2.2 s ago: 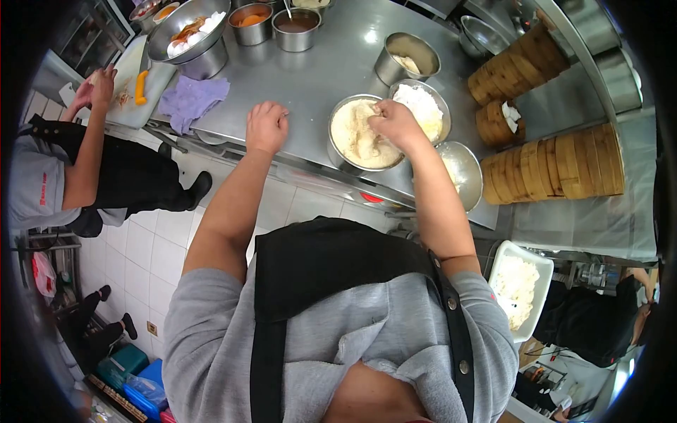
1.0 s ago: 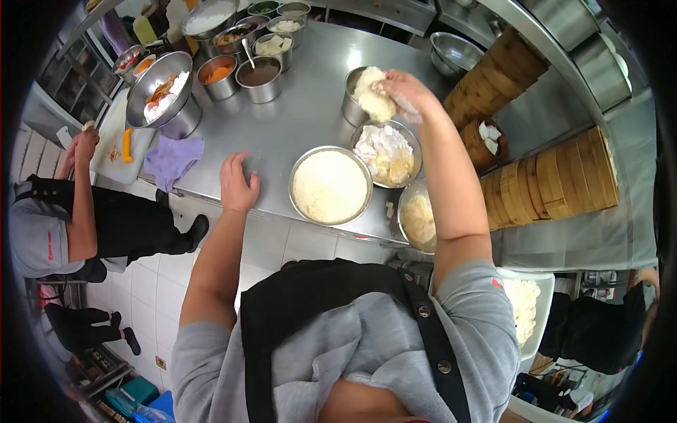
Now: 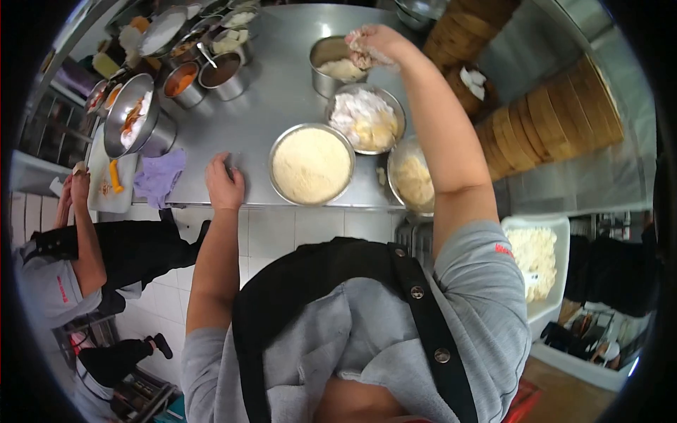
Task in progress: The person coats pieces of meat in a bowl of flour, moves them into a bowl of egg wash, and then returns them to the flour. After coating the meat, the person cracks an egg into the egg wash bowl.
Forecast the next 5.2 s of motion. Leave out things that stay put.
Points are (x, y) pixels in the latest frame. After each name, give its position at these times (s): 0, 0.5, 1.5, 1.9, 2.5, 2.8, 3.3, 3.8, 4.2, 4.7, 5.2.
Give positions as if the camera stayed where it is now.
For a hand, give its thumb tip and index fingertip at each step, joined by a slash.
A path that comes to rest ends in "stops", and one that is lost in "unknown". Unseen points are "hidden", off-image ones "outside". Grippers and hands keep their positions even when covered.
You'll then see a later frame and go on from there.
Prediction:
coated piece of meat: hidden (414, 173) (421, 162) (428, 156) (431, 163) (434, 162) (436, 164) (427, 160) (424, 158) (415, 161) (427, 155)
left hand: (232, 169)/(226, 153) (235, 170)/(228, 153) (234, 171)/(235, 164) stops
right hand: (351, 43)/(348, 44) (426, 179)/(425, 169) (418, 153)/(416, 147) (439, 142)/(428, 144) (436, 159)/(437, 158) (443, 153)/(439, 154) (440, 157)/(440, 155) (432, 161)/(436, 146) (434, 149)/(428, 146) (425, 166)/(415, 156) (435, 148)/(429, 136)

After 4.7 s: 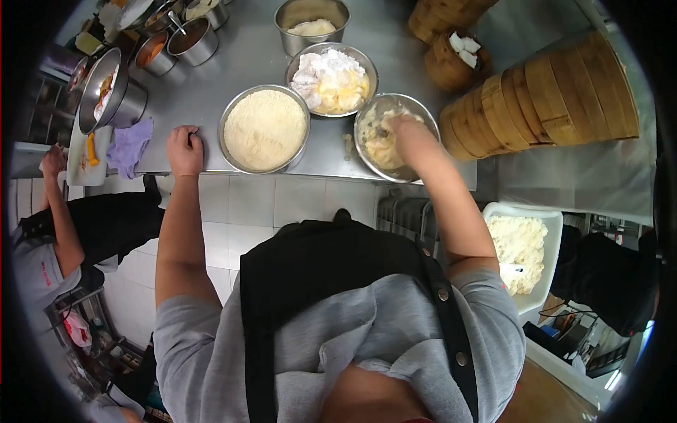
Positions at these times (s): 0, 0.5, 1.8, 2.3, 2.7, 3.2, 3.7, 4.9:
coated piece of meat: (389, 129) (401, 122) (243, 145) (255, 143) (258, 133) (242, 143) (257, 136) (255, 140)
right hand: (399, 134)/(389, 123) (409, 115)/(404, 101) (246, 137)/(239, 135) (266, 151)/(249, 137) (262, 134)/(260, 119) (241, 122)/(239, 113) (251, 124)/(251, 124) (247, 130)/(253, 132)

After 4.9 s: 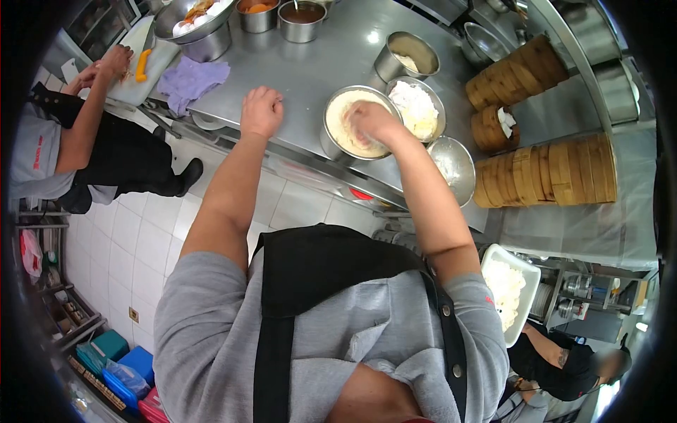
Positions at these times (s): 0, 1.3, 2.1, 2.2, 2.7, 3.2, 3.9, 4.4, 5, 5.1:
right hand: (351, 118)/(352, 122) (363, 108)/(360, 114) (361, 125)/(364, 106) (362, 128)/(364, 113) (357, 110)/(354, 114) (355, 114)/(339, 107) (362, 115)/(360, 109) (355, 102)/(345, 105) (356, 136)/(362, 112) (361, 131)/(365, 110)

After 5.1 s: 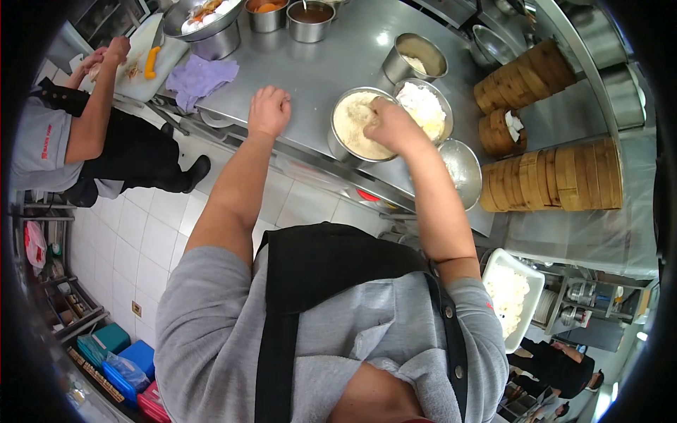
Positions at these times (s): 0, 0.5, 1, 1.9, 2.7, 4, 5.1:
coated piece of meat: (362, 126) (363, 130) (366, 128) (365, 118) (372, 121) (424, 55) (415, 64)
left hand: (283, 101)/(285, 98) (283, 101)/(286, 99) (284, 102)/(286, 100) (285, 101)/(287, 99) (286, 100)/(287, 99) (289, 100)/(289, 82) (287, 103)/(290, 89)
right hand: (367, 131)/(372, 111) (357, 124)/(354, 123) (363, 120)/(359, 123) (369, 130)/(373, 113) (368, 113)/(366, 115) (431, 51)/(426, 49) (464, 155)/(463, 145)

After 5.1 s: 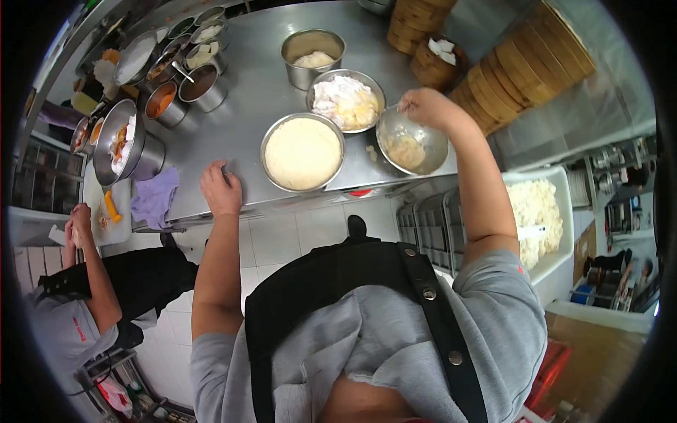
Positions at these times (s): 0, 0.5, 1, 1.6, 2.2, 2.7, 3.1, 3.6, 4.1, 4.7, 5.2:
coated piece of meat: (405, 151) (399, 145) (399, 148) (402, 141) (422, 123) (410, 128) (355, 113) (282, 175) stops
right hand: (406, 116)/(399, 107) (407, 160)/(402, 138) (389, 147)/(392, 142) (400, 129)/(397, 126) (429, 110)/(423, 111) (415, 119)/(411, 115) (373, 97)/(362, 87) (301, 131)/(291, 129) (307, 136)/(297, 133) (305, 140)/(287, 130) (290, 161)/(278, 147)

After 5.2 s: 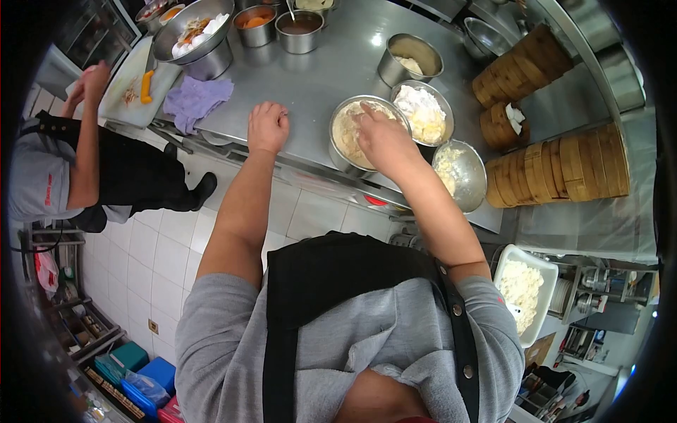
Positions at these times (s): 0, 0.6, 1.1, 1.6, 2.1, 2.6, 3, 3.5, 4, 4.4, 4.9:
right hand: (362, 134)/(357, 116) (375, 114)/(374, 91) (359, 121)/(355, 109) (341, 134)/(341, 118) (372, 126)/(362, 111) (360, 131)/(355, 119) (367, 132)/(357, 124) (372, 155)/(350, 132) (371, 130)/(363, 121) (358, 126)/(355, 122) (368, 120)/(360, 118)

